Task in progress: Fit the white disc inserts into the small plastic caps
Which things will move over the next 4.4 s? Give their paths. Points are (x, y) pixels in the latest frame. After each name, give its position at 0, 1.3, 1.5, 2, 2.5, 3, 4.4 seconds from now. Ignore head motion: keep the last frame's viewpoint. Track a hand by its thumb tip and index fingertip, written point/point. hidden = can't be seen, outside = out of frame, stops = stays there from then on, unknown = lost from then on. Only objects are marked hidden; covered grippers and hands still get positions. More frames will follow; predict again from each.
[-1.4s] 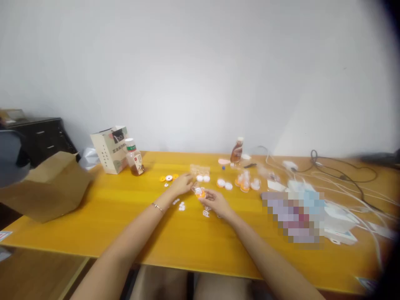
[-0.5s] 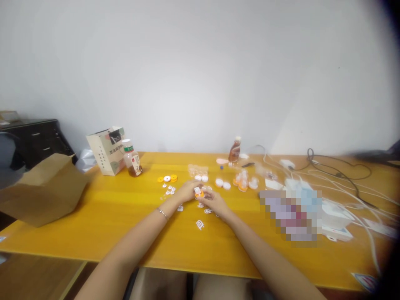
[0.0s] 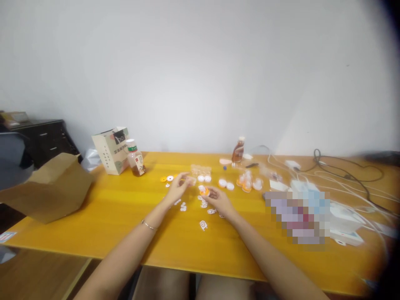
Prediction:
clear plastic dome cover: (191, 181) (199, 192) (199, 192) (200, 189) (200, 192) (200, 192) (200, 188)
left hand: (189, 179)/(190, 174) (200, 193)/(200, 187) (199, 192)/(201, 186) (201, 190)/(200, 179) (199, 190)/(205, 184) (201, 192)/(203, 187) (201, 192)/(203, 182)
right hand: (202, 195)/(202, 189) (201, 199)/(198, 194) (201, 198)/(197, 196) (201, 197)/(198, 192) (205, 198)/(201, 201) (204, 198)/(200, 200) (203, 195)/(202, 189)

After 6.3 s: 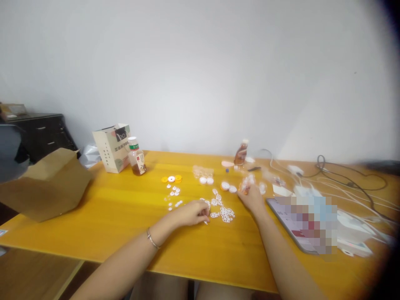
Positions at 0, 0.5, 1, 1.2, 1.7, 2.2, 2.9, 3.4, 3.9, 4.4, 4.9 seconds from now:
round orange plastic cap: (164, 180) (164, 180) (164, 180) (164, 180) (164, 180) (165, 181) (166, 183) (163, 181) (196, 203) (193, 200) (196, 198)
left hand: (209, 220)/(207, 218) (206, 209)/(206, 208) (176, 183)/(180, 182) (170, 185)/(172, 185) (196, 203)/(194, 204) (170, 180)/(171, 183) (167, 186)/(167, 186) (167, 181)/(164, 179) (194, 206)/(196, 199) stops

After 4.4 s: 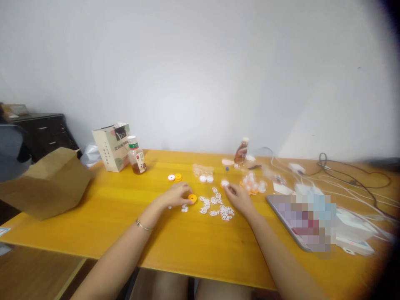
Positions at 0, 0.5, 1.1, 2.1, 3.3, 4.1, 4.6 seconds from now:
round orange plastic cap: (193, 198) (196, 196) (185, 186) (191, 193) (191, 199) (192, 201) (192, 214)
left hand: (193, 202)/(193, 196) (194, 202)/(196, 195) (185, 187)/(184, 185) (192, 196)/(192, 192) (167, 194)/(166, 196) (191, 197)/(191, 199) (191, 211)/(190, 212)
right hand: (225, 186)/(229, 194) (225, 187)/(229, 195) (213, 193)/(214, 197) (200, 196)/(199, 196) (198, 198)/(197, 199) (193, 204)/(192, 194) (196, 217)/(192, 207)

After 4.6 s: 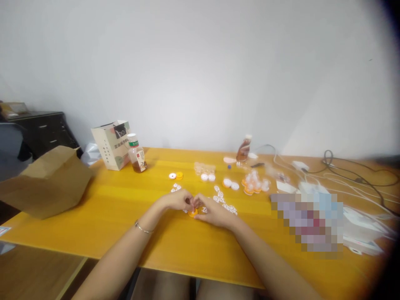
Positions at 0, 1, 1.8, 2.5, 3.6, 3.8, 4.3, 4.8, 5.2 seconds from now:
round orange plastic cap: (194, 212) (193, 212) (193, 210) (194, 211) (200, 197) stops
left hand: (193, 209)/(192, 210) (192, 208)/(193, 210) (189, 212)/(197, 210) (191, 213)/(190, 215) (199, 196)/(198, 197) (200, 197)/(199, 197) (200, 199)/(199, 197) (171, 209)/(173, 204) (176, 202)/(178, 204)
right hand: (198, 216)/(194, 206) (196, 215)/(194, 210) (197, 213)/(193, 208) (196, 213)/(192, 215) (200, 198)/(198, 194) stops

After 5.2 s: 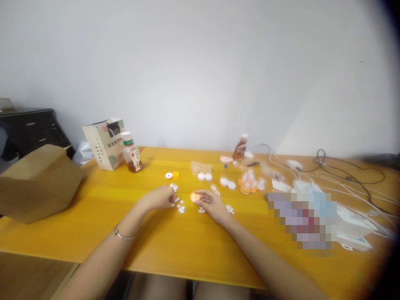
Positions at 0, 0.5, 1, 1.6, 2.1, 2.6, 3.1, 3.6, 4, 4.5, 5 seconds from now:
left hand: (172, 203)/(174, 205) (193, 197)/(192, 197) (193, 198)/(191, 197) (182, 201)/(182, 200) (180, 199)/(183, 202) (185, 193)/(187, 195) (193, 197)/(194, 200) (191, 199)/(197, 199) (191, 199)/(197, 199) (192, 199)/(199, 195) (192, 194)/(198, 189)

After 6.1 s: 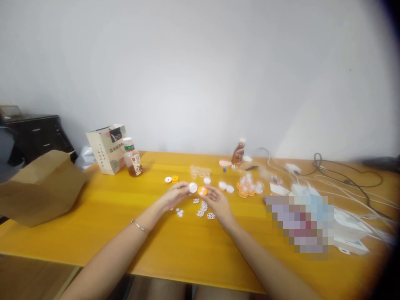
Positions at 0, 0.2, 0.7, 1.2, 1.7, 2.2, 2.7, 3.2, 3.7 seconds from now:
round orange plastic cap: (202, 191) (202, 192) (202, 193) (202, 196) (200, 199) (199, 199) (196, 201) (192, 203) (197, 201)
large white round disc: (193, 187) (195, 189) (198, 192) (199, 194) (198, 197) (197, 197) (195, 199) (192, 200) (197, 199)
left hand: (191, 187)/(191, 188) (192, 189)/(191, 190) (198, 196)/(197, 196) (196, 198)/(196, 199) (195, 201)/(200, 195) (195, 201)/(201, 193) (196, 205)/(201, 197) (190, 208)/(195, 200) (197, 203)/(199, 198)
right hand: (202, 195)/(204, 187) (201, 196)/(203, 188) (199, 198)/(201, 188) (199, 202)/(200, 193) (199, 203)/(202, 191) (200, 203)/(200, 195) (199, 205)/(201, 196) (203, 197)/(208, 190) (201, 198)/(195, 196)

